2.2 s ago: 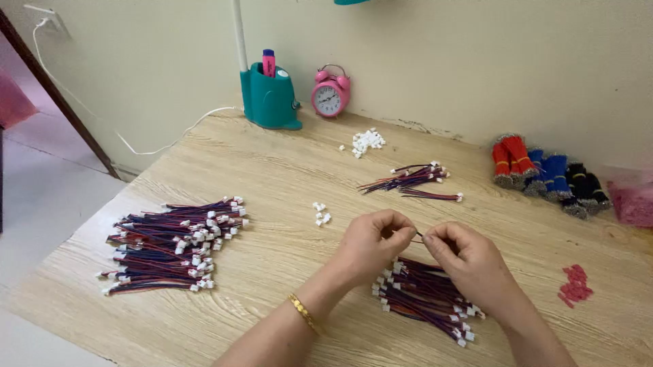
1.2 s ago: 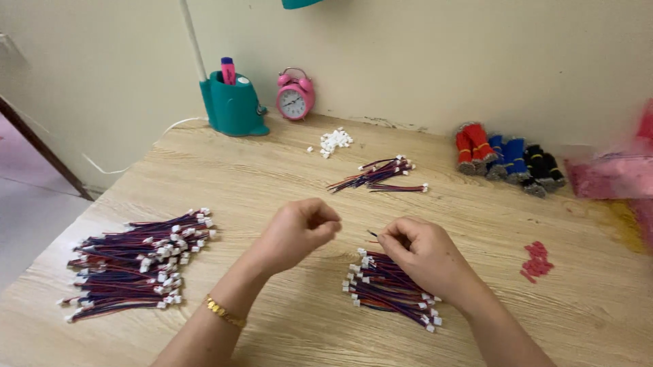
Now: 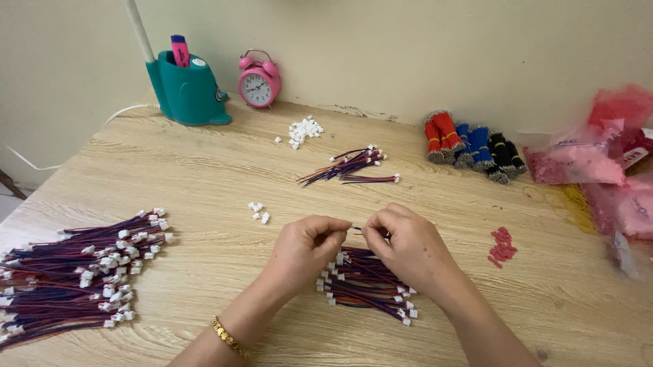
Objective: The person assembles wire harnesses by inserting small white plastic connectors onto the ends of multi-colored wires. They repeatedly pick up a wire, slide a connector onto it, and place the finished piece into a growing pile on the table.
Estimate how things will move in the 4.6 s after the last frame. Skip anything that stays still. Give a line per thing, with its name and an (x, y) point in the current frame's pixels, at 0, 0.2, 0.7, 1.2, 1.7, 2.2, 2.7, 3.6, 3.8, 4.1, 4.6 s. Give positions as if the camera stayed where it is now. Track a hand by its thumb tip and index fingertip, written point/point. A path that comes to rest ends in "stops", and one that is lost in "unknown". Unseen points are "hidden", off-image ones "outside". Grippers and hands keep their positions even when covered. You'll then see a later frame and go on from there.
right hand: (364, 230)/(369, 236) (362, 230)/(367, 237) (360, 236)/(362, 241) (360, 237)/(363, 243) (361, 238)/(365, 243) (357, 237)/(362, 245) (349, 238)/(344, 232) (356, 230)/(360, 234) stops

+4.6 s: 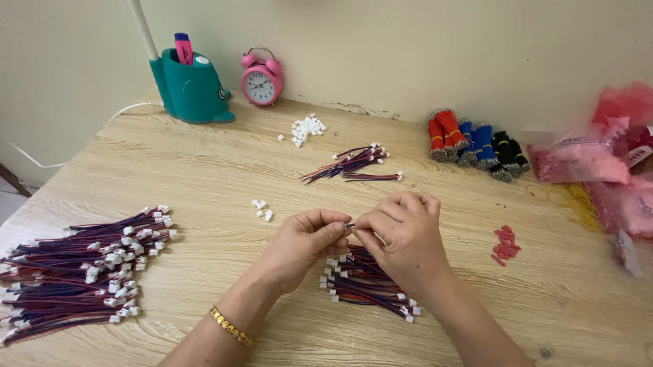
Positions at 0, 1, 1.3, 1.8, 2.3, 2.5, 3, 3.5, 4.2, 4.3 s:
multi-colored wire harness: (351, 226) (381, 246) (381, 246) (381, 246) hidden hidden hidden hidden hidden hidden
multi-colored wire harness: (373, 176) (373, 176) (370, 176) (384, 193) (361, 234) (349, 222) (353, 232) (366, 222) (356, 229) (357, 229)
multi-colored wire harness: (373, 179) (373, 179) (367, 179) (362, 195) stops
left hand: (342, 226)/(347, 221) (353, 242)/(354, 238) (351, 243)/(355, 240) (348, 222)/(343, 201) (354, 236)/(357, 235) (347, 223)/(351, 235) (355, 234)/(361, 240) (330, 229)/(335, 230) (332, 217)/(337, 219) (338, 222)/(341, 221)
right hand: (358, 226)/(359, 231) (400, 180)/(395, 167) (391, 184)/(389, 184) (402, 200)/(395, 200) (376, 217)/(374, 220) (366, 221)/(360, 220) (357, 226)/(357, 235) (400, 208)/(401, 218) (371, 231)/(366, 234) (370, 229)/(366, 233)

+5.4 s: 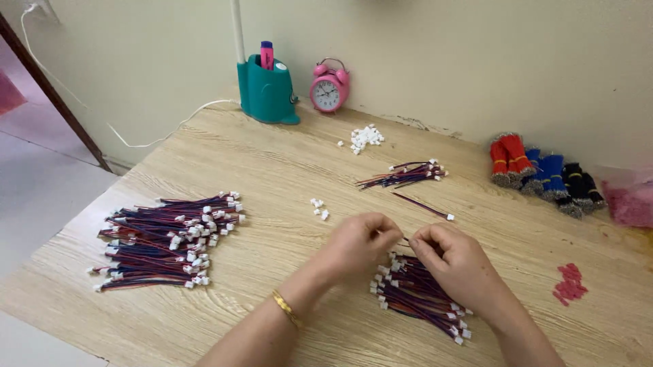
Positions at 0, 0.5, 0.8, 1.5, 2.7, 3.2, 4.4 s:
small white plastic connector: hidden (324, 212) (322, 207) (401, 240) (400, 240) (401, 241) (402, 248)
left hand: (399, 235)/(399, 246) (322, 214)/(318, 209) (318, 213)/(315, 209) (398, 241)/(402, 236) (395, 238)/(400, 232) (395, 239)/(401, 234) (399, 246)/(402, 230)

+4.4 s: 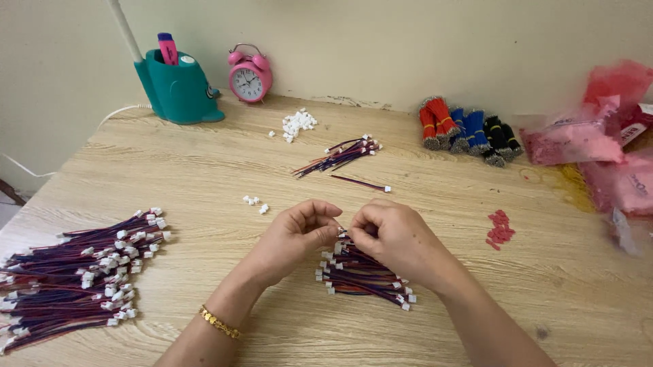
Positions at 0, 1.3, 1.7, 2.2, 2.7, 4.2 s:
multi-colored wire harness: (346, 231) (346, 223) (343, 225) (345, 226) (341, 220) (336, 217)
small white plastic connector: (340, 230) (338, 222) (339, 224) (341, 227) (334, 221) (330, 218)
left hand: (336, 229)/(338, 213) (334, 221)/(340, 220) (335, 224)/(338, 225) (339, 225)/(340, 227) (332, 217)/(334, 222) (326, 214)/(330, 204)
right hand: (351, 235)/(356, 237) (351, 226)/(355, 228) (351, 228)/(351, 234) (349, 225)/(350, 233) (348, 221)/(341, 215) (347, 215)/(348, 223)

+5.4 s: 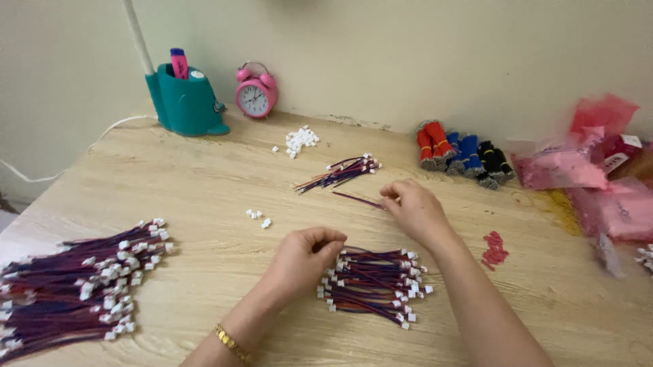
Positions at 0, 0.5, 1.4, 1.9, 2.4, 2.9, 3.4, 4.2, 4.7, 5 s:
multi-colored wire harness: (359, 200) (361, 204) (349, 240) (352, 250) (357, 231) (354, 249) (358, 241) (348, 250) (346, 242) (345, 238)
left hand: (342, 248)/(345, 242) (336, 242)/(342, 233) (349, 247)/(351, 245) (348, 249)/(355, 253) (323, 241)/(331, 244) (350, 255)/(355, 253) (328, 250)/(334, 253) (341, 248)/(346, 251) (340, 242)/(342, 240) (345, 243)/(342, 230)
right hand: (383, 202)/(383, 198) (385, 210)/(382, 210) (370, 226)/(354, 232) (358, 245)/(355, 247) (389, 227)/(387, 232) (357, 248)/(357, 251) (385, 237)/(383, 247) (357, 251)/(353, 257) (358, 248)/(354, 251) (360, 247)/(355, 252)

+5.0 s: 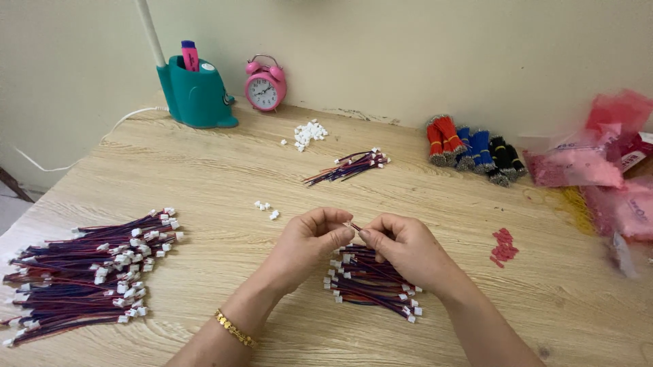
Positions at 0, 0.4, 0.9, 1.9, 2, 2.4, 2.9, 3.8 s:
left hand: (354, 232)/(351, 220) (358, 230)/(353, 231) (354, 225)/(353, 226) (347, 221)/(351, 223) (347, 222)/(351, 223) (352, 228)/(351, 226) (341, 219)/(348, 220) (346, 222)/(349, 225)
right hand: (369, 236)/(364, 241) (365, 233)/(362, 240) (364, 229)/(364, 243) (364, 228)/(360, 232) (363, 229)/(361, 231) (365, 232)/(362, 234) (367, 226)/(363, 230) (364, 225)/(360, 220)

